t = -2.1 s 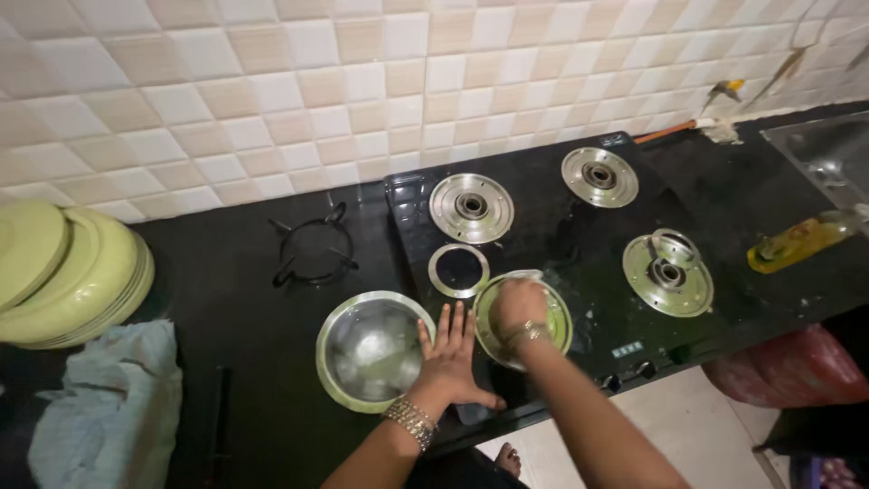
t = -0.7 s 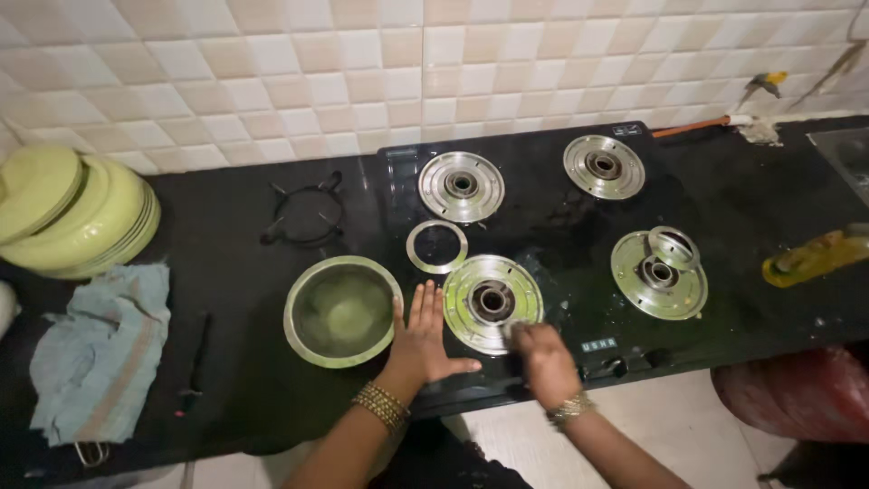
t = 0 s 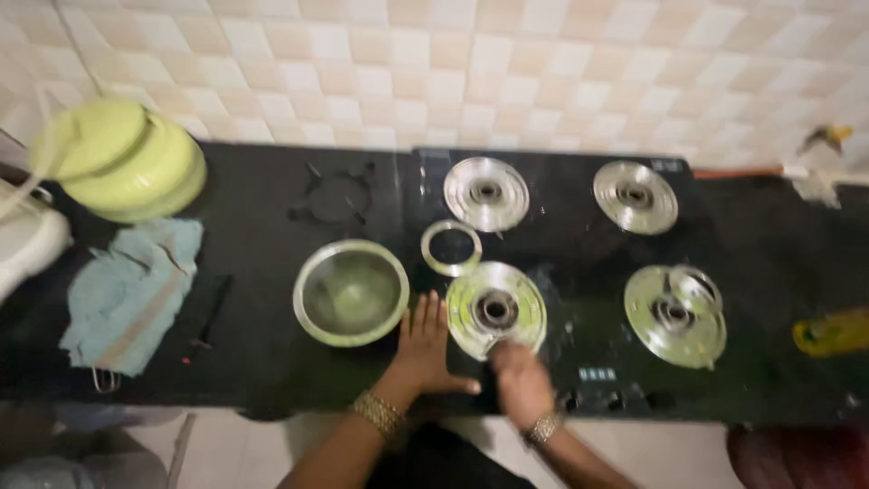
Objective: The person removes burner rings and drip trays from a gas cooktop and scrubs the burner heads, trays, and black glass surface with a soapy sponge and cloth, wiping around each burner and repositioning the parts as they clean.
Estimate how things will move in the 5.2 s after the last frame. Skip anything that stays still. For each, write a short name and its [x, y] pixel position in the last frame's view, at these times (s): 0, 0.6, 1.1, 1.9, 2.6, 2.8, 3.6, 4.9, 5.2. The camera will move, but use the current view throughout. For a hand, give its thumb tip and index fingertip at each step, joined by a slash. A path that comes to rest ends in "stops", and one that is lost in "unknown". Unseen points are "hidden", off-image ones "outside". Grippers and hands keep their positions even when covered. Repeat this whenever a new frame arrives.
small white scrubbing cloth: [497, 349] [508, 356] [506, 355] [463, 295] [472, 293] [473, 321] [479, 271] [475, 294] [486, 320]
left hand: [473, 390]/[436, 305] [479, 397]/[442, 294] [478, 399]/[446, 295] [474, 397]/[443, 297] [482, 395]/[452, 294] [487, 394]/[454, 294] [486, 397]/[450, 293] [490, 394]/[453, 291] [484, 388]/[454, 287]
right hand: [509, 366]/[499, 343] [515, 383]/[498, 368] [535, 395]/[504, 366] [467, 332]/[463, 295] [478, 337]/[474, 304] [480, 355]/[476, 322] [483, 303]/[474, 266] [482, 321]/[479, 302] [487, 344]/[485, 317]

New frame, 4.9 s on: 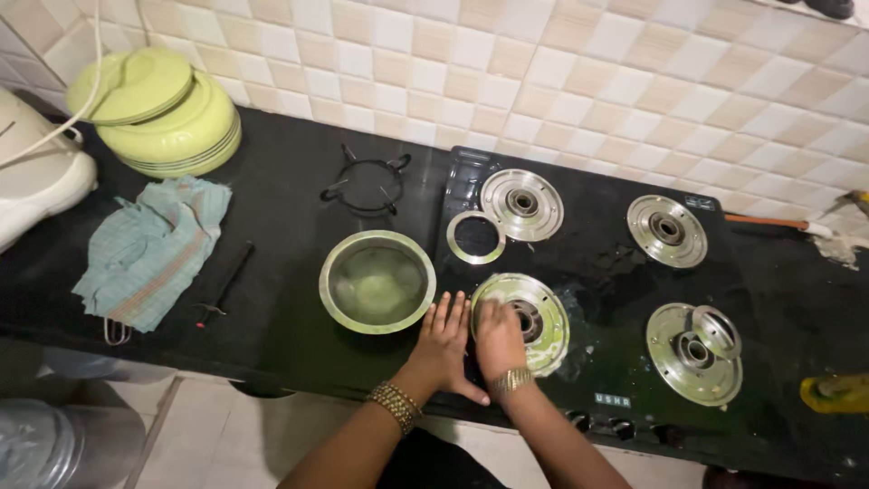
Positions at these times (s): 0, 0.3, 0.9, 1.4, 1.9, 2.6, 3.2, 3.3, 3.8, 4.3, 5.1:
small white scrubbing cloth: [485, 306] [492, 332] [485, 316] [478, 320] [552, 341] [532, 304] [516, 292] [543, 317] [521, 292] [473, 342] [537, 350]
left hand: [488, 407]/[465, 298] [482, 400]/[468, 295] [479, 406]/[462, 297] [473, 407]/[457, 300] [481, 390]/[457, 301] [485, 378]/[450, 303] [484, 377]/[471, 317] [484, 376]/[472, 316] [484, 375]/[466, 314] [471, 380]/[465, 322] [477, 372]/[476, 318]
right hand: [488, 333]/[487, 314] [491, 357]/[492, 329] [484, 347]/[483, 317] [479, 348]/[479, 316] [554, 359]/[548, 328] [543, 330]/[530, 308] [529, 331]/[509, 298] [539, 343]/[532, 317] [532, 329]/[521, 294] [483, 379]/[473, 350] [535, 385]/[525, 359]

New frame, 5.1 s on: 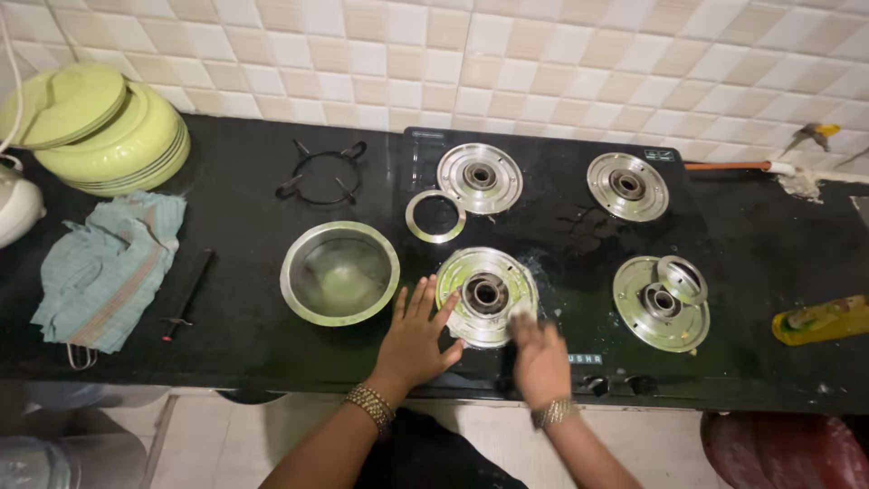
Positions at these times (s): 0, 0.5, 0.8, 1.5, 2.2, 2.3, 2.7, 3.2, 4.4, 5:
small white scrubbing cloth: [520, 314] [522, 302] [481, 263] [458, 299] [474, 325] [474, 324] [472, 325] [455, 304] [424, 288] [401, 321]
left hand: [462, 343]/[454, 290] [471, 341]/[445, 286] [461, 336]/[442, 294] [444, 321]/[443, 287] [448, 326]/[457, 289] [447, 323]/[457, 289] [445, 322]/[458, 290] [434, 304]/[434, 265] [403, 336]/[400, 301] [376, 300]/[383, 279]
right hand: [521, 347]/[509, 324] [530, 336]/[512, 308] [483, 276]/[475, 266] [446, 321]/[449, 291] [478, 359]/[471, 326] [477, 359]/[470, 326] [476, 360]/[470, 325] [461, 337]/[451, 306] [419, 329]/[419, 290] [379, 377]/[387, 331]

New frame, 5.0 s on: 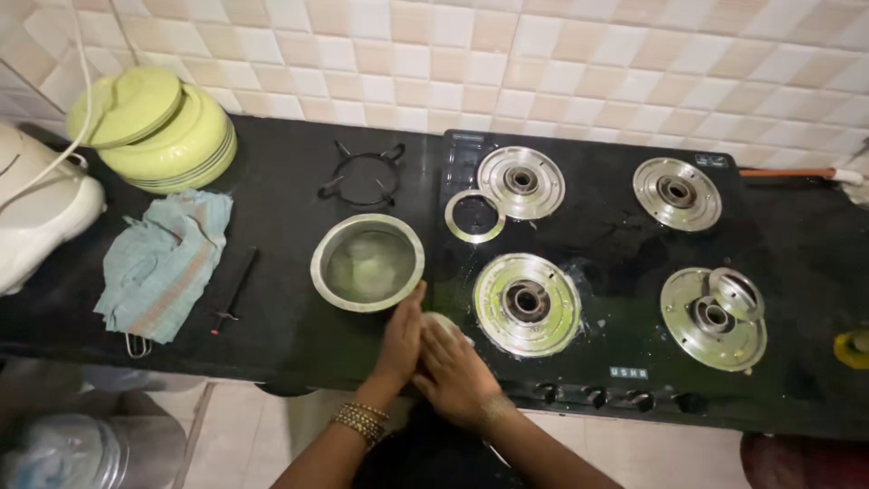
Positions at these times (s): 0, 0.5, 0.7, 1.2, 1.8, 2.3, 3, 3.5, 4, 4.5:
small white scrubbing cloth: [439, 325] [612, 335] [571, 352] [482, 351] [466, 296] [538, 262] [504, 248] [550, 294] [550, 309] [549, 315]
larger flat steel burner ring: [474, 216] [474, 216] [474, 216] [474, 216] [474, 216] [480, 221] [493, 271] [541, 311] [561, 335] [563, 336]
left hand: [415, 304]/[422, 282] [481, 374]/[483, 328] [490, 387]/[493, 335] [447, 373]/[434, 334] [454, 307]/[455, 277] [475, 226]/[465, 200] [502, 247]/[502, 255] [539, 284]/[535, 287] [552, 296]/[547, 296] [561, 297]/[558, 297]
right hand: [416, 380]/[424, 335] [569, 357]/[599, 328] [537, 379]/[569, 349] [502, 396]/[476, 354] [466, 326]/[456, 296] [528, 288]/[528, 269] [512, 270]/[511, 243] [548, 300]/[552, 294] [546, 304]/[555, 316] [552, 306]/[559, 306]

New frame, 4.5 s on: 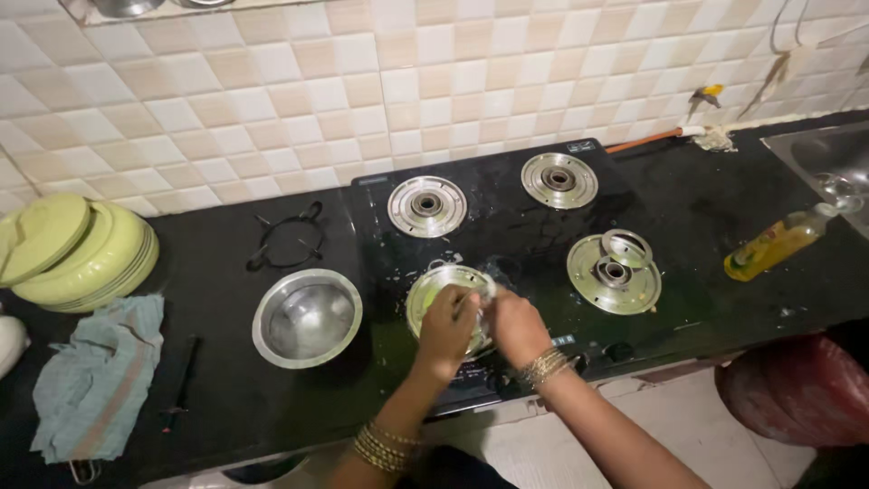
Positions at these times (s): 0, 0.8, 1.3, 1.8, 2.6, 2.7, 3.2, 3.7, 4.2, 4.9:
small white scrubbing cloth: [485, 315] [480, 320] [481, 325] [507, 293] [531, 342] [527, 357] [522, 348] [515, 347] [671, 267] [635, 265]
larger flat steel burner ring: [472, 323] [460, 309] [452, 305] [510, 343] [519, 342] [525, 375] [515, 365] [513, 306] [512, 275] [502, 259]
left hand: [476, 293]/[476, 295] [428, 276]/[436, 281] [444, 271]/[456, 276] [491, 293]/[501, 319] [486, 315]/[492, 335] [513, 329]/[512, 364] [524, 319]/[515, 342] [461, 294]/[481, 313] [525, 313]/[527, 302] [524, 289]/[518, 265]
right hand: [484, 306]/[492, 304] [484, 305]/[469, 310] [504, 346]/[488, 321] [524, 301]/[524, 302] [537, 329]/[522, 329] [531, 352]/[519, 348] [538, 329]/[530, 328] [531, 339]/[515, 338] [674, 270]/[676, 264] [648, 277]/[642, 255]

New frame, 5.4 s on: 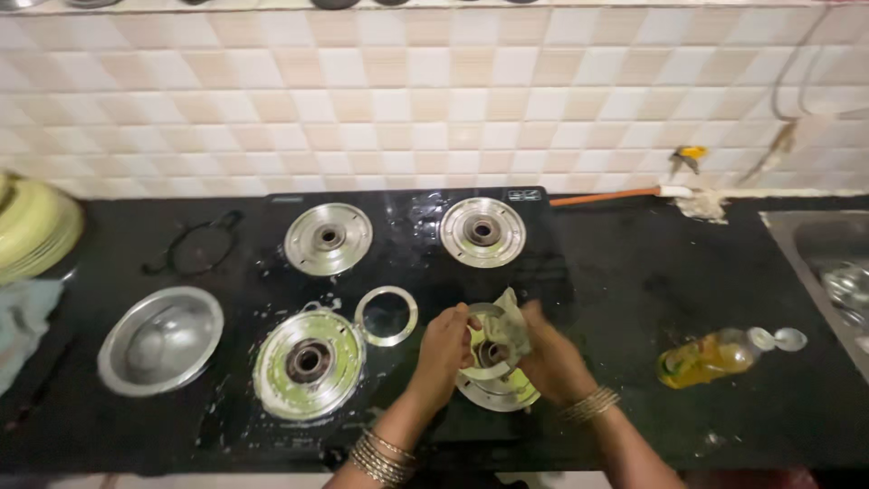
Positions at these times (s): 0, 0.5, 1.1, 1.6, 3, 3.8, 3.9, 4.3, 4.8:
small white scrubbing cloth: [511, 323] [491, 325] [435, 325] [430, 334] [448, 330] [425, 327] [418, 336] [497, 348] [532, 360]
smaller steel burner ring: [487, 341] [480, 342] [423, 344] [409, 360] [422, 332] [401, 326] [395, 322] [389, 316] [401, 321]
left hand: [461, 306]/[474, 330] [459, 303]/[461, 323] [415, 288]/[416, 321] [414, 309]/[413, 345] [376, 303]/[394, 338] [346, 308]/[376, 340] [339, 317]/[373, 343] [397, 313]/[401, 317] [451, 371]/[434, 324]
right hand: [527, 314]/[498, 316] [495, 319]/[475, 317] [440, 305]/[434, 317] [441, 319]/[424, 313] [461, 315]/[444, 314] [435, 321]/[420, 323] [428, 332]/[413, 333] [504, 349]/[500, 357] [525, 398]/[524, 364]

